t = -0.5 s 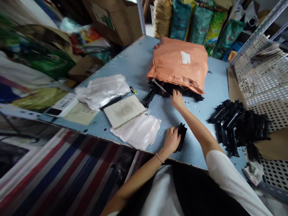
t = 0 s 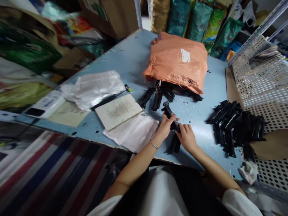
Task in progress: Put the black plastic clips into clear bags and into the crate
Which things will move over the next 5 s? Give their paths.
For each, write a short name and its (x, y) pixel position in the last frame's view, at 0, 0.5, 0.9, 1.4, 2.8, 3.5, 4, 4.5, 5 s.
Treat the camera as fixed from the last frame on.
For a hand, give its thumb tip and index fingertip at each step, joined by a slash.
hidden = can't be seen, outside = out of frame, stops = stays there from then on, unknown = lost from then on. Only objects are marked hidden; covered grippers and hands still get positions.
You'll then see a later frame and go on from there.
pair of black plastic clips: (171, 117) (173, 133) (172, 131) (168, 133) (183, 146) stops
pair of black plastic clips: hidden hidden hidden hidden (163, 131) (171, 138) (178, 144) stops
pair of black plastic clips: hidden hidden hidden hidden hidden (162, 120) (163, 127) (160, 136) (164, 140)
left hand: (176, 115)/(171, 112) (167, 124)/(176, 127) (174, 127)/(173, 123) (170, 127)/(167, 123) (164, 124)/(162, 120) (165, 114)/(165, 110) (166, 120)/(167, 119) (161, 128)/(161, 124) (163, 131)/(163, 124)
right hand: (177, 131)/(176, 125) (177, 122)/(176, 117) (177, 122)/(178, 125) (164, 122)/(166, 125) (165, 129)/(167, 128) (169, 139)/(167, 127) (169, 133)/(169, 131) (184, 103)/(183, 102) (195, 97)/(197, 92)

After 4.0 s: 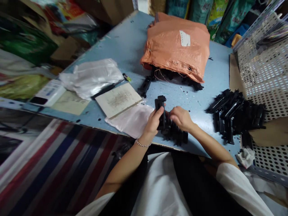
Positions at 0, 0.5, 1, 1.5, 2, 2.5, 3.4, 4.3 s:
pair of black plastic clips: (161, 112) (160, 123) (164, 127) (167, 123) stops
pair of black plastic clips: hidden hidden hidden (179, 103) (170, 120) (161, 116) (153, 128) (158, 126)
left hand: (164, 106)/(166, 106) (161, 115)/(161, 112) (163, 119)/(163, 113) (173, 111)/(168, 103) (175, 118)/(171, 107) (163, 114)/(160, 108) (146, 124)/(152, 122) (140, 119)/(139, 120)
right hand: (168, 118)/(168, 117) (183, 91)/(183, 90) (196, 85)/(198, 80) (186, 112)/(185, 109) (177, 108)/(178, 114) (176, 132)/(181, 134) (158, 144)/(161, 132) (163, 132)/(158, 138)

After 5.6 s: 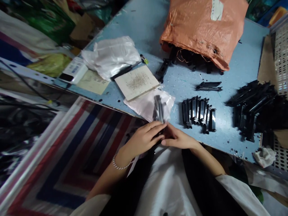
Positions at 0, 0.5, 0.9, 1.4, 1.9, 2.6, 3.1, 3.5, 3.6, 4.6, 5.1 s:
pair of black plastic clips: (194, 110) (194, 110) (194, 110) (194, 110) (194, 110) (194, 110) (194, 110) (185, 116) (184, 115) (173, 113) (145, 146)
pair of black plastic clips: (186, 114) (187, 115) (180, 113) (173, 113) (169, 113) (184, 118) (140, 148) hidden hidden hidden hidden
clear plastic bag: hidden (152, 106) (152, 106) (154, 107) (157, 107) (175, 112) (145, 136) hidden hidden hidden hidden
clear plastic bag: hidden hidden hidden hidden hidden hidden (152, 106) (152, 106) (152, 106) (168, 109) (146, 134)
left hand: (160, 137)/(167, 126) (148, 140)/(146, 140) (159, 113)/(159, 114) (153, 103)/(153, 102) (160, 121)/(167, 110) (173, 128)/(180, 120) (138, 150)/(149, 142) (149, 136)/(146, 138) (151, 133)/(148, 137) (164, 124)/(173, 115) (148, 145)/(153, 136)
right hand: (160, 145)/(156, 129) (183, 109)/(179, 108) (186, 111)/(181, 105) (174, 122)/(173, 126) (171, 120)/(167, 122) (184, 126)/(181, 130) (183, 122)/(177, 118) (191, 108)/(186, 107) (191, 109)/(186, 107) (173, 119)/(172, 122) (194, 117)/(188, 112)

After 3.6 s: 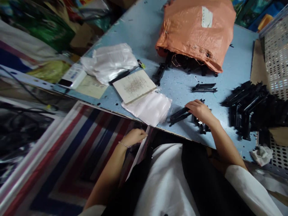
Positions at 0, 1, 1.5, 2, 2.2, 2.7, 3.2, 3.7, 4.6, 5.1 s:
pair of black plastic clips: (199, 111) (199, 111) (199, 111) (183, 117) (178, 110) (165, 117) (166, 118) (169, 115) (139, 135) hidden
pair of black plastic clips: (180, 115) (170, 113) (140, 145) hidden hidden hidden hidden hidden hidden hidden
clear plastic bag: (149, 108) (165, 110) (143, 135) hidden hidden hidden hidden hidden hidden hidden
clear plastic bag: hidden hidden (149, 108) (149, 108) (150, 107) (152, 109) (153, 110) (151, 108) (142, 127) hidden
left hand: (149, 135)/(146, 138) (160, 124)/(168, 115) (145, 146)/(150, 136) (151, 132)/(148, 137) (157, 114)/(157, 114) (150, 108)/(150, 107) (149, 107)/(148, 107) (144, 106)/(145, 99) (142, 141)/(147, 132) unknown
right hand: (187, 109)/(183, 107) (170, 119)/(169, 123) (190, 117)/(184, 112) (190, 112)/(186, 110) (187, 112)/(184, 109) (170, 127)/(171, 129) (171, 127)/(172, 126) (171, 123)/(170, 122) (182, 123)/(176, 119) (207, 127)/(211, 126)

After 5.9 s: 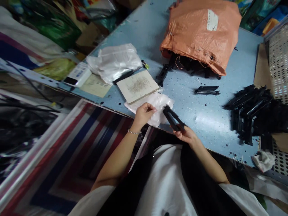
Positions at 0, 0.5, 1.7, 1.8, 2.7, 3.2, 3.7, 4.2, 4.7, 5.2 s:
pair of black plastic clips: (207, 90) (207, 90) (203, 94) (197, 99) (186, 112) (191, 113) (191, 116) (190, 115) (196, 117) (196, 117)
pair of black plastic clips: (162, 74) (162, 74) (162, 74) (162, 74) (162, 74) (162, 74) (162, 74) (162, 74) (165, 70) (190, 112)
left hand: (157, 110)/(153, 110) (155, 111)/(160, 109) (151, 137)/(146, 141) (160, 132)/(160, 134) (188, 105)/(188, 108) (194, 114)/(190, 103) (195, 113)/(192, 107) (193, 109)/(192, 108) (176, 78)/(172, 69) (192, 105)/(195, 107)
right hand: (176, 126)/(173, 126) (175, 126)/(171, 129) (203, 98)/(205, 93) (194, 106)/(197, 100) (185, 129)/(187, 130) (197, 108)/(196, 115) (197, 108)/(198, 116) (197, 104)/(195, 113) (201, 108)/(202, 113) (198, 99)/(196, 97)

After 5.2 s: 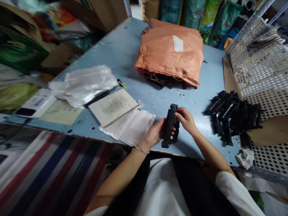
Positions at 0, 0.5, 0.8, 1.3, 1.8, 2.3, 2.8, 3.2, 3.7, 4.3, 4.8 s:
pair of black plastic clips: (169, 125) (170, 127) (167, 119) (169, 126) hidden hidden hidden (176, 132) stops
pair of black plastic clips: hidden (151, 89) (151, 89) (152, 89) (166, 116) (164, 120) (160, 120) (169, 131) (171, 134) stops
pair of black plastic clips: hidden (147, 92) (147, 92) (147, 92) (147, 92) (147, 92) (147, 92) (148, 90) (152, 118) (157, 119) (164, 132)
left hand: (168, 120)/(174, 120) (175, 127)/(172, 118) (170, 116)/(170, 117) (168, 124)/(167, 124) (165, 116)/(163, 111) (164, 117)/(161, 107) (161, 119)/(159, 110) (167, 130)/(167, 121) (155, 111)/(160, 113) (152, 110)/(159, 115) (164, 127)/(163, 117)
right hand: (174, 113)/(174, 110) (177, 116)/(177, 120) (167, 137)/(173, 137) (157, 94)/(158, 93) (169, 127)/(169, 126) (169, 133)/(171, 133) (166, 135)/(170, 133) (158, 92)/(157, 88) (166, 116)/(165, 113) (160, 135)/(165, 134) (169, 86)/(170, 83)

